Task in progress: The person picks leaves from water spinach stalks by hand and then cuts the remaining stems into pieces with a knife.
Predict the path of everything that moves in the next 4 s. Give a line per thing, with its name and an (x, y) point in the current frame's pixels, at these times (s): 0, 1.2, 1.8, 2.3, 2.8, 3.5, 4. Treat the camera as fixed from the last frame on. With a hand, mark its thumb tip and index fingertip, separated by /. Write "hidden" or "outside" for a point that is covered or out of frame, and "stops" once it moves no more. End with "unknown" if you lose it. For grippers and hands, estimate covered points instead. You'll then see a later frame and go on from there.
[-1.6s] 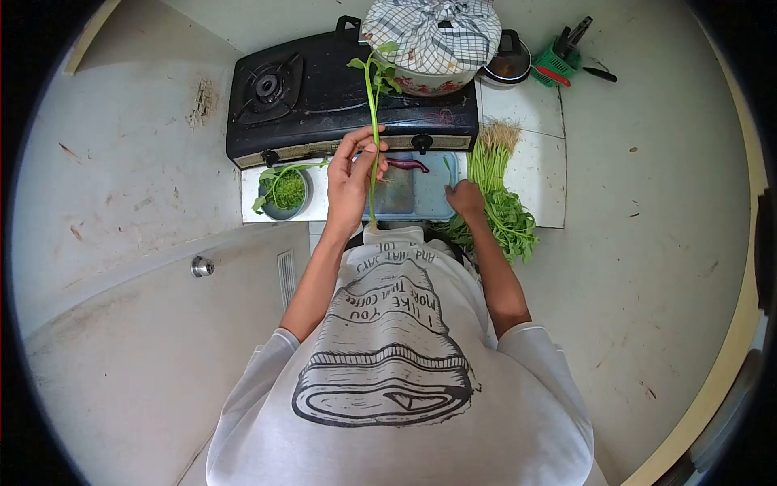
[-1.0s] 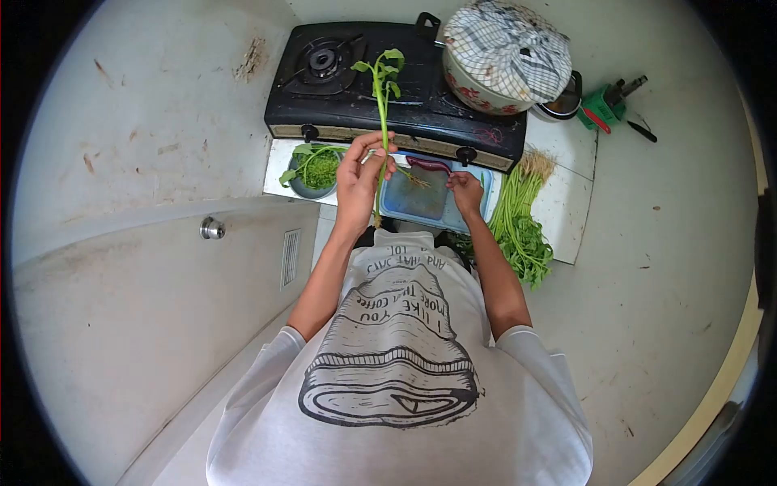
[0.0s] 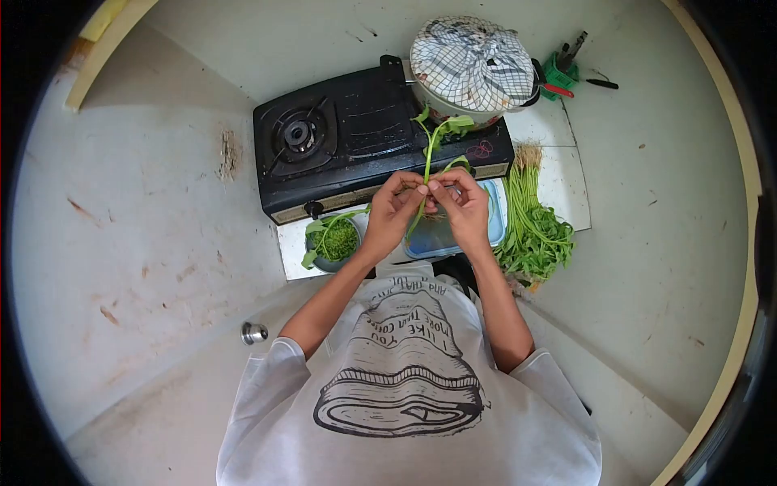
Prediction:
slender water spinach stalk: (426, 180) (493, 201) (483, 199) (477, 204) (494, 190) (514, 187) (489, 201)
left hand: (424, 189)/(425, 183) (493, 205)/(493, 204) (481, 204)/(481, 198) (475, 209)/(474, 202) (495, 194)/(493, 188) (512, 187)/(510, 182) (490, 206)/(488, 199)
right hand: (434, 184)/(434, 179) (494, 218)/(492, 215) (503, 224)/(506, 224) (491, 218)/(495, 218) (500, 218)/(498, 219) (521, 191)/(518, 184) (493, 204)/(488, 204)

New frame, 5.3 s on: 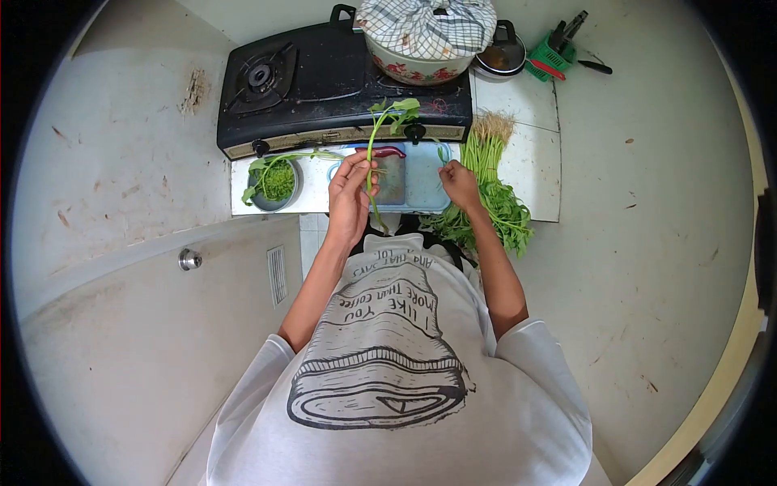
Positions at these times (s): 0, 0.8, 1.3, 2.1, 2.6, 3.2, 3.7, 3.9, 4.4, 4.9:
slender water spinach stalk: (369, 158) (386, 151) (403, 146) (432, 150) (435, 154) (436, 148) (437, 154) (418, 151) (383, 153) (392, 156)
left hand: (365, 165)/(370, 155) (383, 151)/(392, 145) (398, 150)/(406, 147) (426, 164)/(430, 151) (429, 168)/(437, 148) (434, 147)/(436, 143) (435, 155)/(437, 154) (416, 148)/(420, 145) (378, 149)/(387, 142) (389, 150)/(398, 143)
right hand: (439, 169)/(446, 173) (435, 195)/(441, 185) (438, 159)/(434, 154) (456, 144)/(459, 127) (450, 151)/(453, 138) (445, 150)/(450, 139) (456, 148)/(461, 143) (462, 162)/(460, 159) (449, 167)/(452, 160) (441, 195)/(443, 190)

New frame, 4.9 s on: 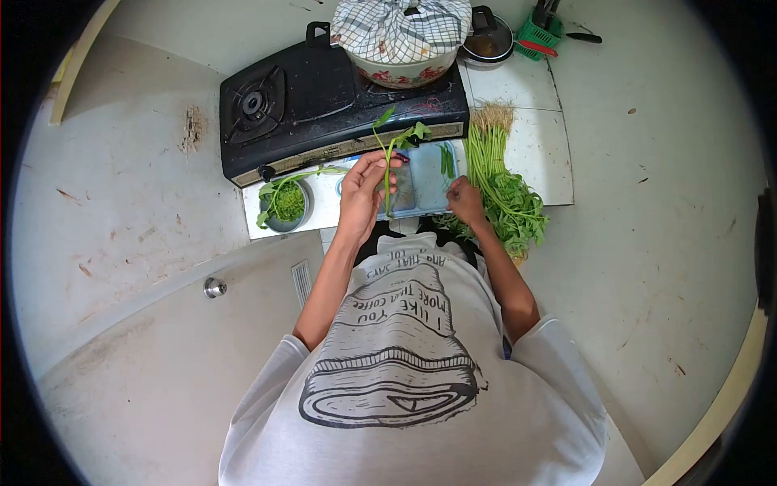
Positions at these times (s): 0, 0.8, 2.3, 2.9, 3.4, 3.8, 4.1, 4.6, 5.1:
slender water spinach stalk: (387, 168) (417, 151) (392, 149) (373, 155) (375, 154) (401, 154) (413, 150) (413, 148) (416, 131)
left hand: (383, 163)/(392, 154) (415, 160)/(416, 147) (388, 139)/(398, 133) (373, 144)/(383, 131) (376, 148)/(386, 135) (400, 153)/(410, 137) (412, 158)/(421, 142) (414, 146)/(417, 136) (414, 131)/(412, 127)
right hand: (450, 193)/(452, 189) (430, 160)/(423, 145) (457, 153)/(457, 147) (450, 170)/(453, 162) (451, 194)/(457, 193) (434, 151)/(433, 141) (432, 146)/(432, 130) (427, 144)/(429, 130) (423, 134)/(427, 125)

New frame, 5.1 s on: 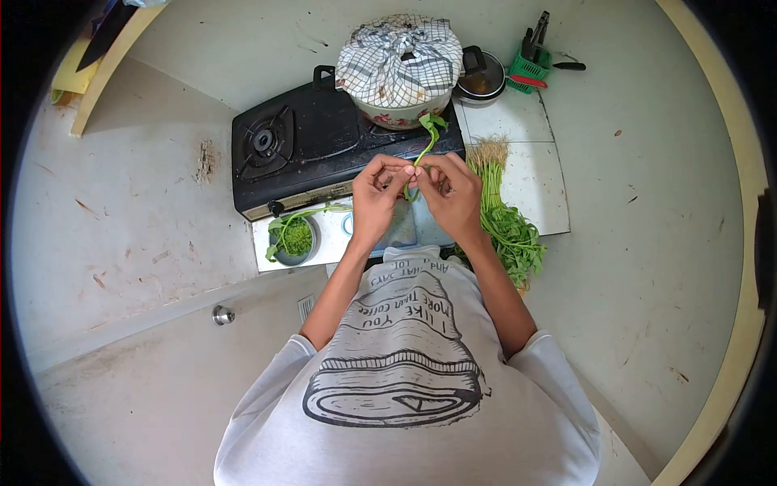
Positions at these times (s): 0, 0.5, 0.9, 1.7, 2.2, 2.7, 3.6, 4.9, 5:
slender water spinach stalk: (413, 171) (418, 170) (420, 180) (388, 193) (382, 196) (383, 197) (409, 184) (414, 166) (414, 167)
left hand: (411, 171)/(410, 168) (416, 170)/(415, 168) (418, 180)/(419, 175) (384, 190)/(392, 181) (378, 195)/(386, 184) (380, 193)/(387, 183) (411, 182)/(414, 175) (413, 162)/(415, 161) (413, 162)/(416, 161)
right hand: (419, 174)/(422, 165) (417, 172)/(427, 166) (419, 180)/(429, 175) (454, 228)/(451, 222) (448, 223)/(443, 218) (450, 234)/(447, 231) (426, 177)/(416, 159) (423, 167)/(425, 159) (424, 168)/(425, 160)

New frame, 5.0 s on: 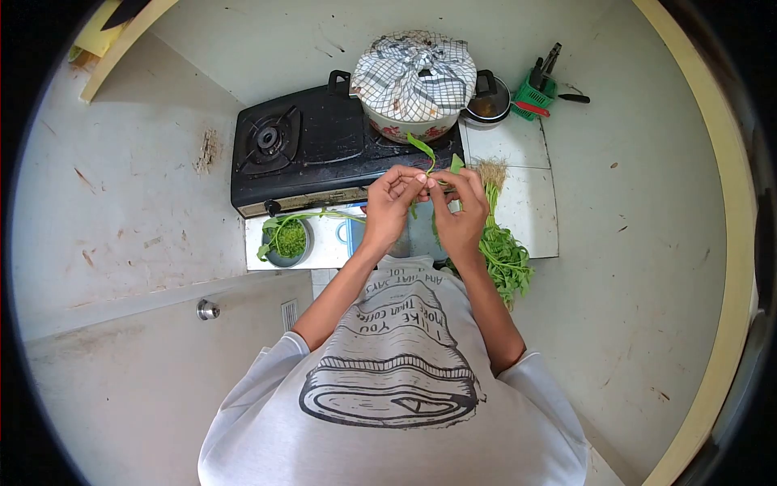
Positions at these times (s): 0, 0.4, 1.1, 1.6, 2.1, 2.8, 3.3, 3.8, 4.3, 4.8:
slender water spinach stalk: (424, 181) (417, 185) (389, 208) (393, 207) (402, 204) (412, 204) (404, 203) (383, 209) (371, 222) (371, 231)
left hand: (424, 176)/(426, 176) (419, 179)/(422, 176) (394, 195)/(398, 192) (392, 200)/(396, 196) (403, 196)/(409, 195) (419, 203)/(421, 201) (422, 206)/(426, 200) (402, 189)/(405, 187) (382, 197)/(385, 192) (358, 197)/(362, 194)
right hand: (433, 183)/(436, 175) (449, 185)/(451, 179) (445, 238)/(440, 231) (440, 228)/(449, 205) (443, 229)/(450, 214) (431, 204)/(429, 194) (431, 207)/(436, 196) (459, 204)/(460, 198) (446, 238)/(444, 232) (443, 226)/(446, 207)

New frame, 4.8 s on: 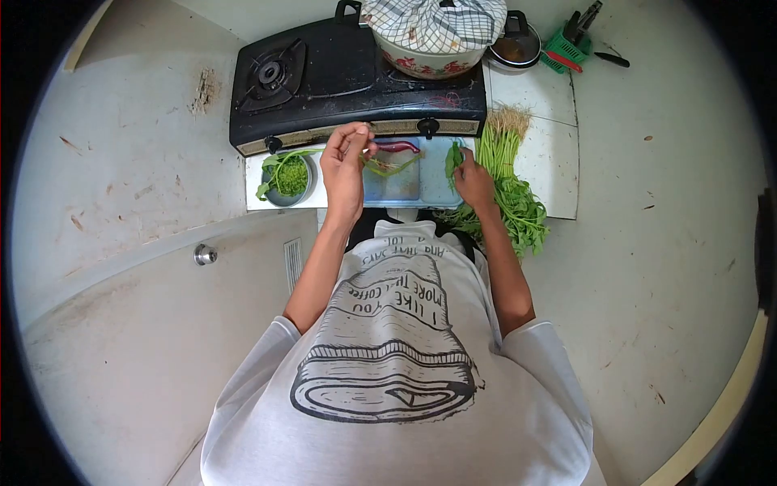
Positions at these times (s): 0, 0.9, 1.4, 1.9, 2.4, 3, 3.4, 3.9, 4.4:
slender water spinach stalk: (379, 170) (351, 200) (341, 180) (349, 163) (351, 159) (365, 170) stops
thick leafy water spinach stalk: (318, 149) (318, 149) (318, 149) (318, 149) (315, 152) (296, 156) (301, 150) (278, 117) (320, 104)
left hand: (362, 132)/(366, 128) (284, 180)/(285, 178) (269, 180)/(273, 184) (270, 195)/(273, 199) (278, 183)/(285, 183) (290, 179)/(298, 172) (301, 175)/(302, 159) (280, 140)/(282, 127) (331, 129)/(333, 113)
right hand: (457, 171)/(463, 150) (396, 174)/(394, 165) (367, 181)/(373, 179) (367, 175)/(369, 168) (349, 157)/(350, 150) (320, 159)/(319, 151) (330, 159)/(331, 151) (311, 153)/(313, 143) (349, 143)/(353, 132)

